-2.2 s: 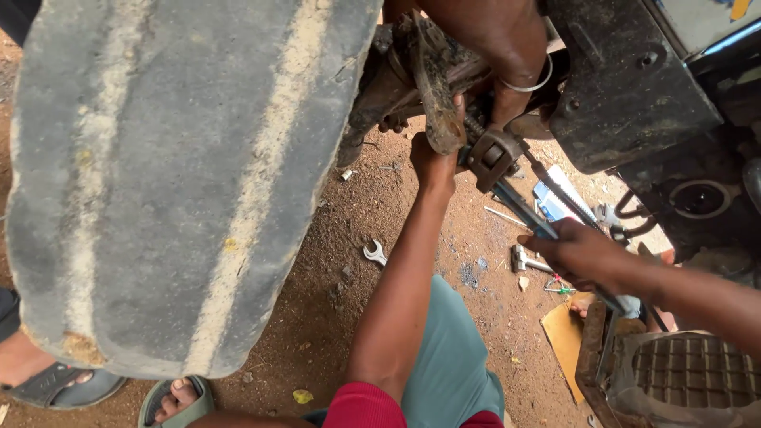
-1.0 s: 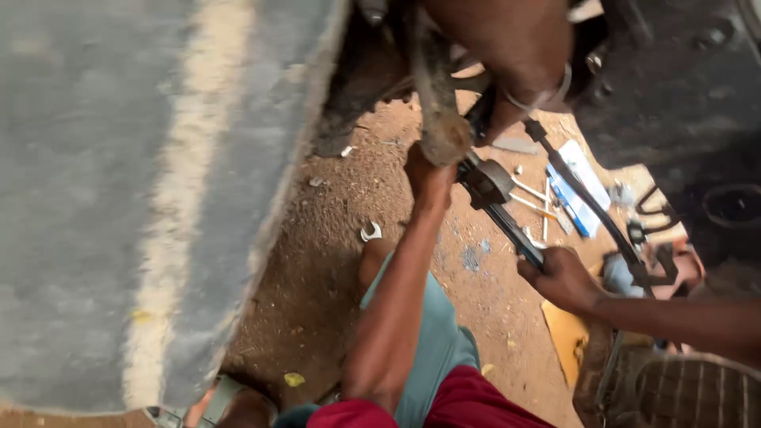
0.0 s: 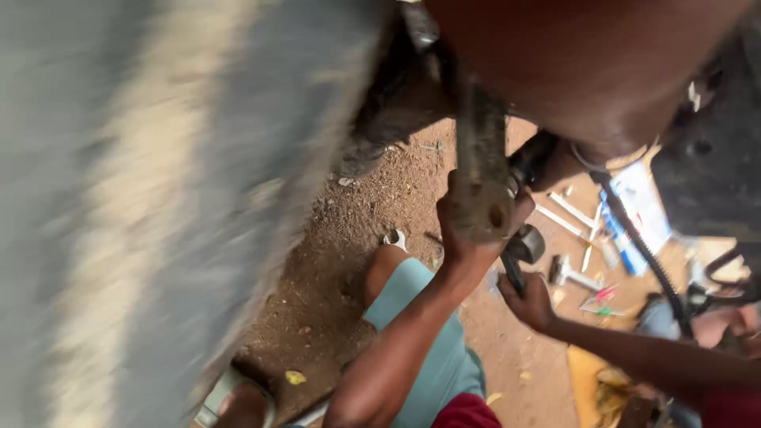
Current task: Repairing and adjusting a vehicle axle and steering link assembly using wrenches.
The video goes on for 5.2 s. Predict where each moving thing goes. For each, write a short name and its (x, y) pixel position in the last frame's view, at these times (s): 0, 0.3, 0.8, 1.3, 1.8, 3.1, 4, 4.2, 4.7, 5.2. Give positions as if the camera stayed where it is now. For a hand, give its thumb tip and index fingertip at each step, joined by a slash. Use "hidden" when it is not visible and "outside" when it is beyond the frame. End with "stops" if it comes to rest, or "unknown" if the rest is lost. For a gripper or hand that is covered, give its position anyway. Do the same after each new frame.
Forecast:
blue-handled pipe wrench: (516, 259) (502, 213) (475, 206) hidden hidden (399, 242) (321, 267) (305, 270) (322, 287) (440, 322)
steering tie rod ball joint end: (514, 184) (496, 179) (494, 174) hidden hidden (488, 205) (492, 183) (506, 180) (473, 183) (459, 175)
left hand: (527, 197)/(497, 173) (510, 185)/(514, 174) (527, 190)/(492, 160) (503, 180)/(481, 150) (451, 231)/(447, 210) (513, 191)/(503, 187) (501, 196)/(495, 194) (516, 193)/(509, 188) (489, 114)/(490, 149) (468, 131)/(503, 149)
right hand: (501, 277)/(512, 290) (473, 233)/(474, 228) (457, 223)/(459, 220) (444, 243)/(445, 241) (428, 252)/(430, 251) (354, 246)/(358, 252) (303, 305)/(304, 314) (298, 310)/(304, 315) (315, 260)/(313, 263) (474, 178)/(454, 172)

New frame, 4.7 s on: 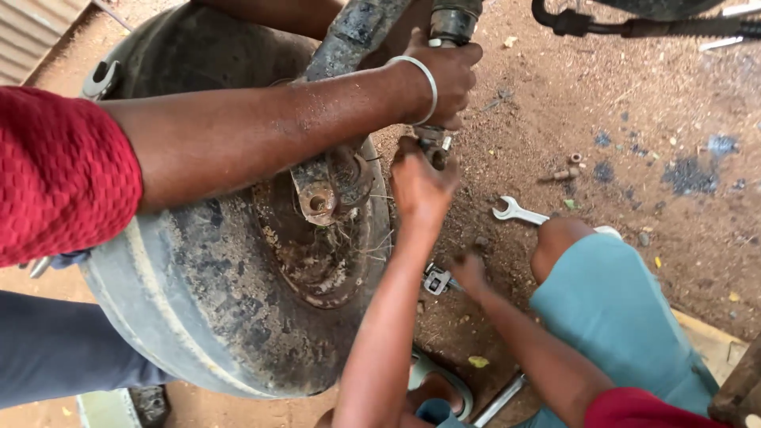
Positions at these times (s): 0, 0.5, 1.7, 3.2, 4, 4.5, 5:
steering tie rod ball joint end: (434, 149) (416, 151) (399, 135) (398, 140) (392, 132) (367, 142) (382, 143)
left hand: (382, 97)/(431, 108) (406, 109)/(455, 91) (417, 98)/(427, 90) (379, 121)/(391, 123) (393, 147)/(383, 122) (374, 121)/(375, 131) (408, 138)/(361, 133)
right hand: (451, 262)/(454, 265) (420, 148)/(401, 156) (395, 124)/(384, 109) (387, 125)/(385, 123) (370, 138)/(386, 136) (441, 155)/(435, 166) (433, 186)/(423, 189)

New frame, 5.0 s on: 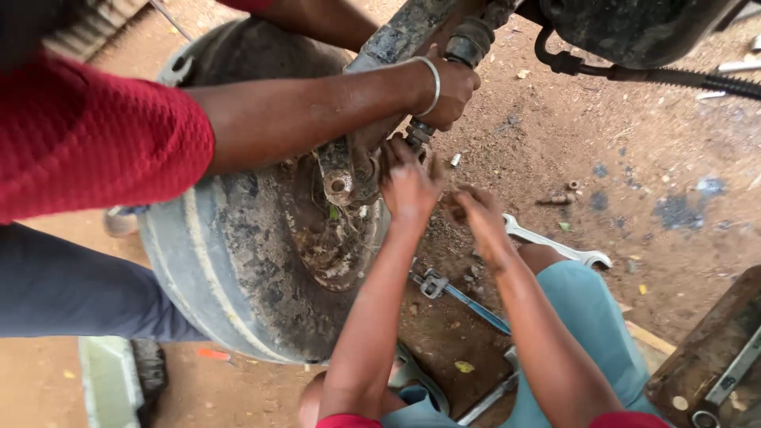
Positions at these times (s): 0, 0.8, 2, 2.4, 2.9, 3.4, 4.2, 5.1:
steering tie rod ball joint end: (413, 145) (408, 134) (408, 147) (410, 159) (411, 148) (404, 143) hidden (393, 140)
left hand: (437, 141)/(394, 135) (420, 153)/(405, 149) (427, 139)/(402, 138) (397, 130)/(407, 143) (421, 137)/(429, 146) (416, 134)/(397, 135) (398, 194)/(399, 197) (403, 181)/(396, 180)
right hand: (458, 192)/(448, 195) (453, 234)/(446, 242) (462, 240)/(455, 248) (459, 240)/(454, 249) (462, 240)/(456, 247) (456, 242)/(450, 248) (407, 112)/(387, 103) (395, 125)/(391, 122)

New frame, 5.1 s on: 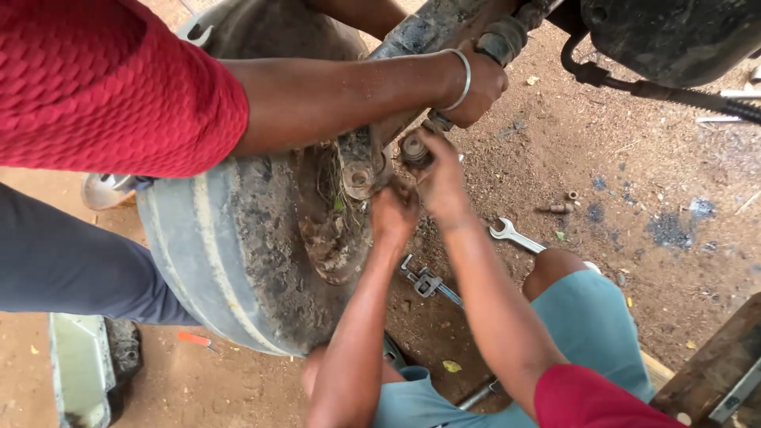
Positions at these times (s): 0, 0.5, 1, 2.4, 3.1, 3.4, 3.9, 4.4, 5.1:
steering tie rod ball joint end: (415, 149) (421, 146) (434, 135) (432, 137) (434, 144) (430, 145) (430, 144) (432, 145) (420, 153)
left hand: (416, 192)/(408, 189) (408, 175)/(394, 156) (446, 142)/(427, 131) (411, 130)/(434, 154) (431, 155)/(412, 133) (431, 145)/(410, 135) (408, 129)/(438, 153) (432, 172)/(401, 140) (396, 145)/(423, 164)
right hand: (421, 134)/(415, 129) (424, 129)/(421, 130) (491, 146)/(475, 146) (453, 143)/(430, 141) (451, 132)/(442, 149) (457, 146)/(447, 137) (458, 153)/(431, 133) (422, 139)/(426, 143) (438, 163)/(417, 148)

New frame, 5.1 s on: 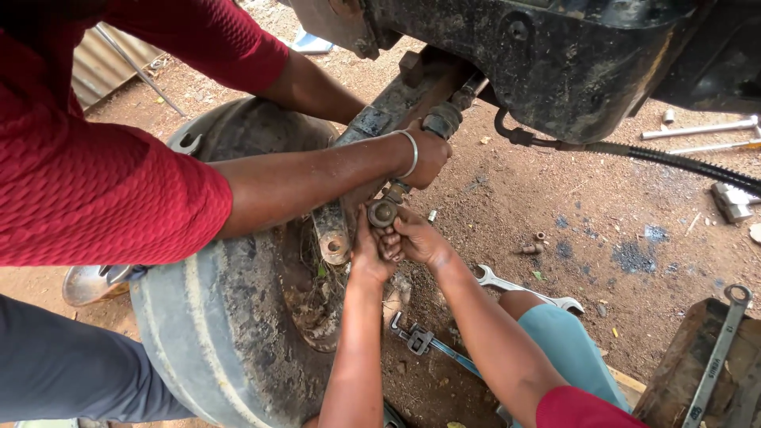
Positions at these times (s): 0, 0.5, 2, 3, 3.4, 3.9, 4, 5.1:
left hand: (360, 208)/(387, 222) (383, 221)/(359, 200) (363, 205)/(395, 216) (394, 236)/(365, 210) (392, 223)/(361, 207) (384, 229)/(371, 216) (385, 230)/(370, 215) (397, 243)/(360, 218)
right hand: (397, 220)/(379, 209) (380, 195)/(381, 205) (399, 211)/(398, 205) (410, 210)/(393, 199) (398, 191)/(384, 185) (384, 199)/(379, 202) (387, 200)/(381, 202) (379, 209)/(380, 201)

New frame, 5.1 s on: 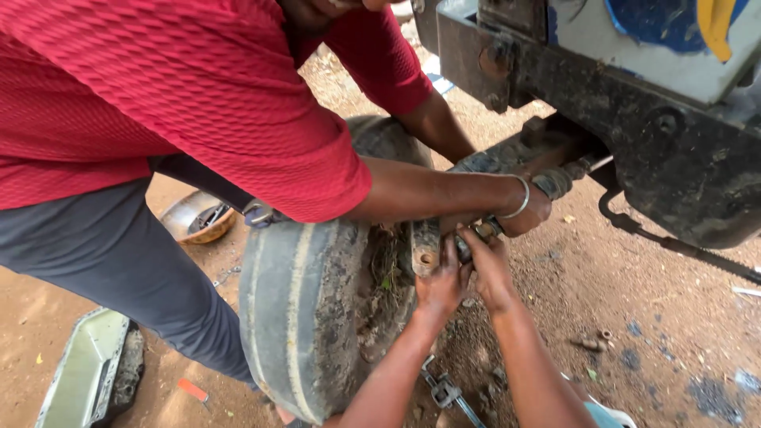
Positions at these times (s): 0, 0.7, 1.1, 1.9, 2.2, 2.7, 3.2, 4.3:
steering tie rod ball joint end: (465, 244) (461, 237) (455, 238) (457, 242) (449, 240) (448, 244) (444, 241) (437, 240)
left hand: (469, 266)/(445, 232) (449, 238)/(455, 260) (460, 261)/(437, 223) (416, 255)/(445, 244) (453, 257)/(434, 223) (427, 229)/(448, 260) (431, 262)/(431, 240) (428, 255)/(423, 255)
right hand: (464, 230)/(464, 224) (466, 255)/(460, 253) (471, 230)/(460, 248) (475, 242)/(470, 228) (453, 229)/(458, 233) (465, 254)/(442, 245) (449, 233)/(451, 225) (453, 243)/(437, 222)

